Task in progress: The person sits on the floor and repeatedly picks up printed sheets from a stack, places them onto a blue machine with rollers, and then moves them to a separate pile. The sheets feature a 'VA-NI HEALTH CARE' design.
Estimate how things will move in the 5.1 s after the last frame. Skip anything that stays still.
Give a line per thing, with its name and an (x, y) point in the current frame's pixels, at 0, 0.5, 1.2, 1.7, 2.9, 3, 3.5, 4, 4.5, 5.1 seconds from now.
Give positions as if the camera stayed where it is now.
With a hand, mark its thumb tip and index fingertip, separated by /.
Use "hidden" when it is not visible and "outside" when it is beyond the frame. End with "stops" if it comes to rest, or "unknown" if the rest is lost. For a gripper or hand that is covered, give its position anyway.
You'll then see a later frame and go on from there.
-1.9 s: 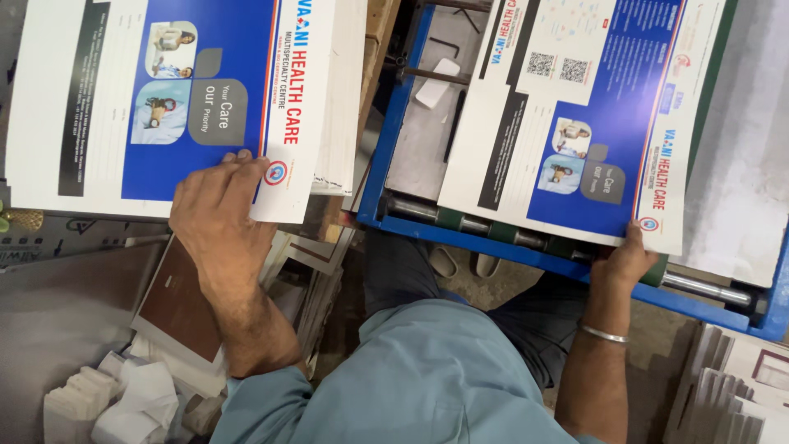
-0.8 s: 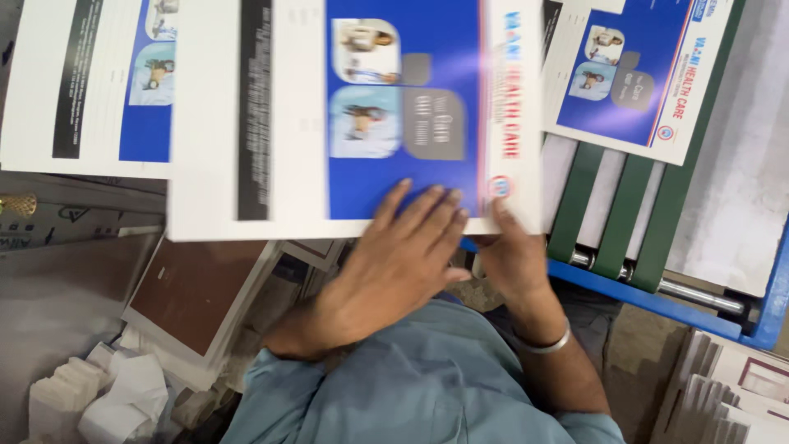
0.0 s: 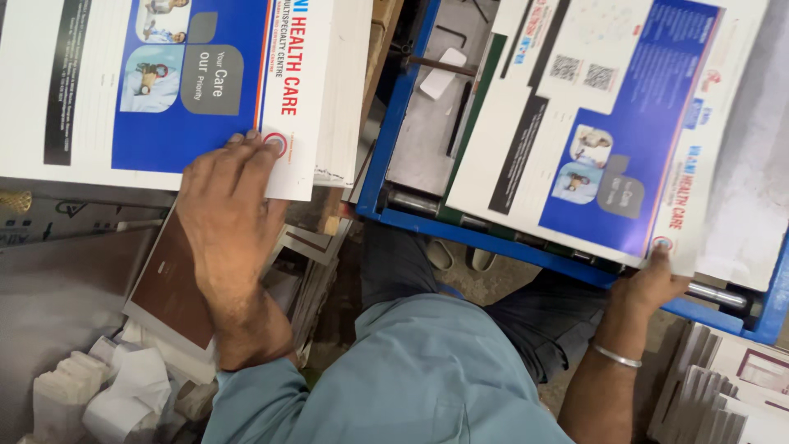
printed health care sheet: (594, 117) (573, 150) (597, 84) (602, 54) (602, 54) (602, 54) (602, 54) hidden hidden hidden
printed health care sheet: (160, 72) (162, 71) (160, 74) (122, 67) (607, 115) (594, 126) (574, 143) (586, 96) (596, 57) (596, 57)
printed health care sheet: hidden hidden hidden (273, 98) (159, 76) (158, 76) (162, 73) (158, 79) (148, 80) (327, 101)
left hand: (283, 179)/(271, 142) (275, 188)/(264, 143) (274, 192)/(269, 148) (225, 170)/(212, 127) (275, 186)/(264, 147) (274, 185)/(264, 148) (268, 190)/(260, 152) (271, 185)/(266, 153) (257, 187)/(248, 143) (451, 267)/(457, 207)
right hand: (663, 240)/(676, 231) (627, 281)/(635, 268) (649, 207)/(650, 197) (574, 209)/(563, 195) (673, 235)/(683, 224) (660, 247)/(672, 233) (632, 273)/(641, 261) (644, 217)/(649, 208) (604, 234)/(592, 227) (473, 226)/(464, 193)

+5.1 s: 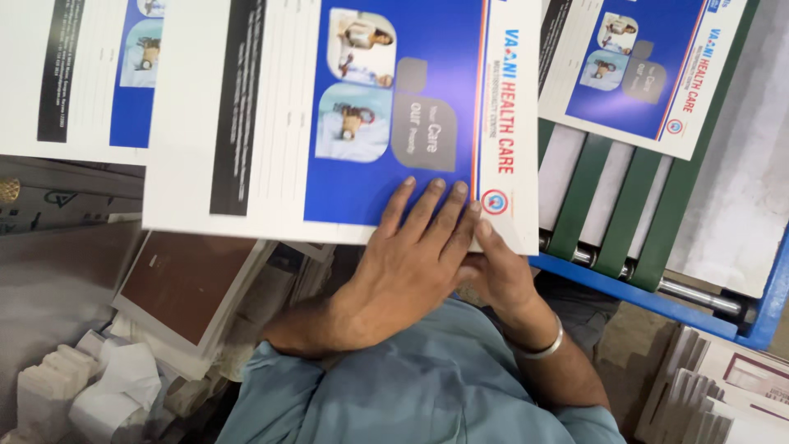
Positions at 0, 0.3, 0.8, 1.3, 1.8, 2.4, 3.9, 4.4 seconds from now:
printed health care sheet: (345, 92) (475, 99) (618, 116) (577, 151) (589, 104) (605, 62) (605, 62) hidden
printed health care sheet: (80, 62) (80, 62) (186, 58) (194, 46) (184, 55) (131, 57) (578, 150) (597, 122)
printed health care sheet: hidden hidden hidden hidden hidden (287, 71) (175, 49) (182, 47)
left hand: (462, 262)/(471, 202) (379, 281)/(365, 208) (289, 178)/(285, 136) (290, 171)/(281, 135) (283, 168)/(280, 134) (232, 144)/(221, 102) (277, 163)/(272, 126) (291, 165)/(276, 136)
right hand: (482, 223)/(473, 191) (597, 187)/(604, 167) (666, 238)/(682, 228) (626, 277)/(641, 264) (643, 218)/(651, 205) (595, 212)/(586, 201) (614, 288)/(628, 275) (629, 256)/(642, 247)

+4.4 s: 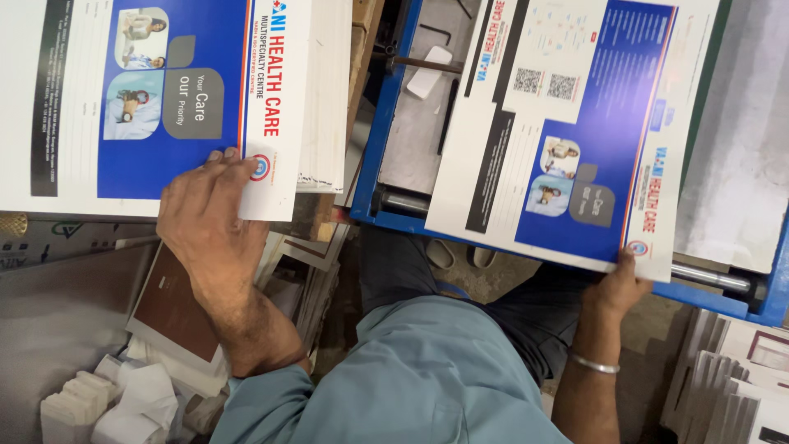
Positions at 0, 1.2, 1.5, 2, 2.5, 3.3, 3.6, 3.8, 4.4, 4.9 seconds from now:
printed health care sheet: (567, 121) (583, 48) (583, 48) (583, 48) (583, 48) hidden hidden hidden hidden hidden
printed health care sheet: (145, 86) (126, 78) (269, 115) (500, 88) (559, 136) (563, 90) (568, 55) stops
printed health care sheet: hidden (257, 96) (257, 96) (257, 96) (141, 92) (141, 90) (139, 92) (132, 89) (306, 113) (574, 81)
printed health care sheet: hidden hidden hidden hidden hidden hidden hidden hidden (38, 109) (117, 92)
left hand: (267, 189)/(248, 163) (198, 178)/(186, 131) (427, 243)/(434, 196) (296, 188)/(237, 133) (264, 184)/(248, 162) (269, 192)/(246, 167) (268, 194)/(245, 167) (249, 210)/(238, 164) (437, 273)/(432, 217) (261, 197)/(234, 146)
right hand: (627, 245)/(641, 236) (564, 211)/(550, 199) (465, 238)/(449, 198) (620, 193)/(631, 180) (638, 264)/(652, 251) (633, 201)/(639, 188) (623, 208)/(613, 200) (598, 218)/(588, 210) (478, 201)/(474, 172) (649, 200)/(663, 187)

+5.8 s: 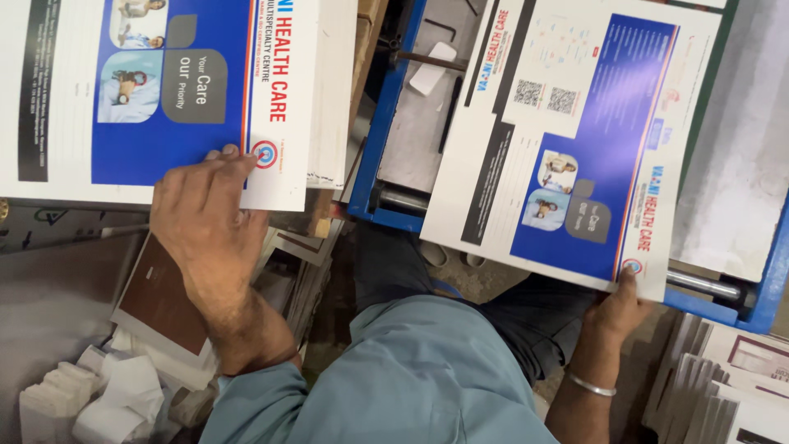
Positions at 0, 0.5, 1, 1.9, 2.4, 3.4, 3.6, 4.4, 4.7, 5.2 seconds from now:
printed health care sheet: (567, 136) (584, 90) (588, 59) (588, 59) (588, 59) hidden hidden hidden hidden hidden
printed health care sheet: (148, 76) (140, 85) (103, 85) (558, 93) (573, 136) (573, 96) (577, 66) (577, 66) (577, 66) hidden
printed health care sheet: hidden hidden (244, 101) (244, 101) (144, 73) (134, 85) (130, 87) (248, 123) (367, 105) (601, 111)
printed health care sheet: hidden hidden hidden hidden hidden hidden hidden (14, 97) (14, 97) (133, 77)
left hand: (266, 185)/(247, 163) (260, 187)/(245, 163) (181, 155)/(164, 123) (273, 183)/(225, 127) (264, 185)/(247, 155) (256, 185)/(245, 162) (256, 207)/(241, 158) (451, 283)/(455, 217) (431, 351)/(439, 283) (244, 181)/(241, 150)
right hand: (628, 265)/(643, 249) (628, 212)/(624, 201) (579, 219)/(571, 204) (636, 206)/(654, 197) (628, 268)/(643, 256) (628, 215)/(628, 204) (611, 222)/(602, 212) (505, 259)/(475, 204) (538, 195)/(544, 167) (661, 235)/(676, 226)

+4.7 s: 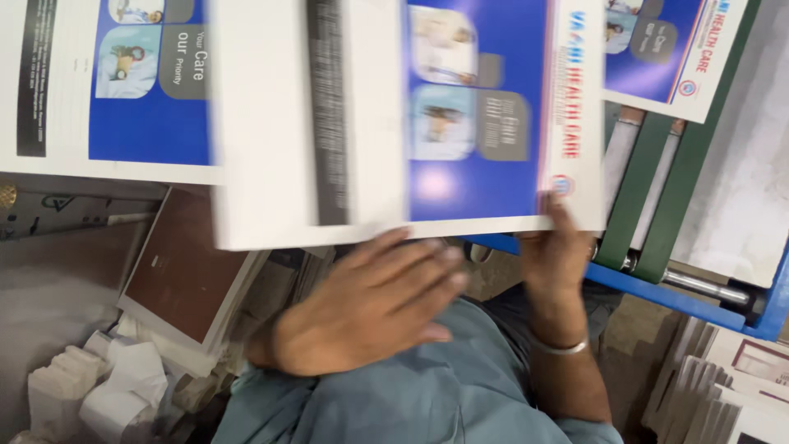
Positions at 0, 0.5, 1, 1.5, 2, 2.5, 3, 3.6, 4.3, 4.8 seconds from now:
printed health care sheet: (407, 92) (625, 111) (595, 135) (613, 94) (654, 41) (654, 41) (654, 41) hidden hidden hidden
printed health care sheet: (117, 68) (171, 61) (183, 59) (170, 59) (166, 63) (149, 57) (385, 89) (604, 118) (594, 111) (616, 60)
printed health care sheet: hidden hidden hidden hidden hidden (286, 89) (286, 89) (169, 55) (172, 50) (163, 56)
left hand: (448, 343)/(460, 274) (269, 169)/(269, 138) (270, 173)/(268, 143) (271, 172)/(267, 145) (276, 179)/(267, 141) (220, 143)/(213, 118) (459, 295)/(459, 228) (290, 167)/(277, 131) stops
right hand: (554, 195)/(561, 168) (672, 241)/(688, 232) (626, 285)/(642, 271) (649, 218)/(662, 209) (612, 231)/(607, 223) (560, 213)/(551, 198) (531, 201)/(535, 175) (656, 244)/(670, 234) (649, 233)/(662, 222) (616, 223)/(607, 213)

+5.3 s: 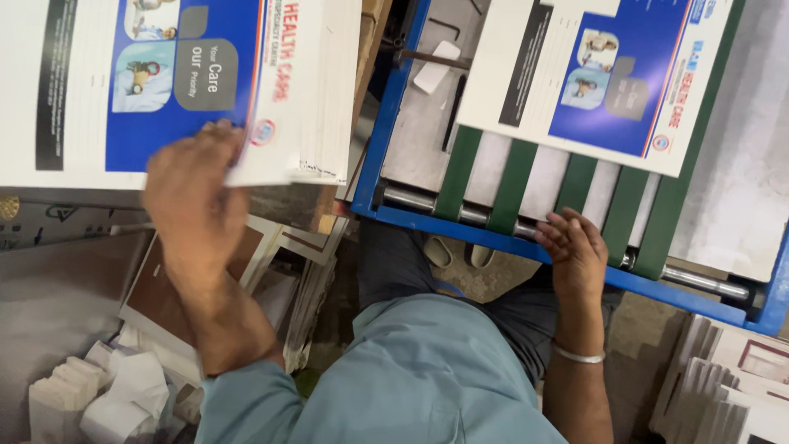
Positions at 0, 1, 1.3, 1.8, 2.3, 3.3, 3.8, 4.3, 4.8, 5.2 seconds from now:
printed health care sheet: (145, 68) (585, 92) (585, 117) (572, 132) (587, 86) (623, 42) hidden hidden hidden hidden
printed health care sheet: hidden (142, 70) (155, 72) (160, 63) (153, 73) (360, 101) (602, 103) (573, 139) (578, 114) (584, 83)
printed health care sheet: hidden hidden hidden hidden hidden (85, 77) (148, 70) (161, 70) (163, 72) (158, 82)
left hand: (232, 171)/(236, 135) (293, 176)/(257, 122) (284, 176)/(262, 144) (284, 179)/(263, 145) (275, 181)/(259, 148) (442, 278)/(431, 209) (273, 182)/(260, 120) (272, 188)/(258, 133) (273, 174)/(262, 140) (274, 179)/(261, 138)
right hand: (576, 220)/(566, 210) (660, 205)/(669, 195) (652, 239)/(664, 231) (630, 257)/(641, 244) (640, 197)/(641, 188) (518, 194)/(517, 170) (668, 224)/(679, 217) (628, 268)/(642, 254) (644, 235)/(657, 224) (647, 202)/(643, 193)

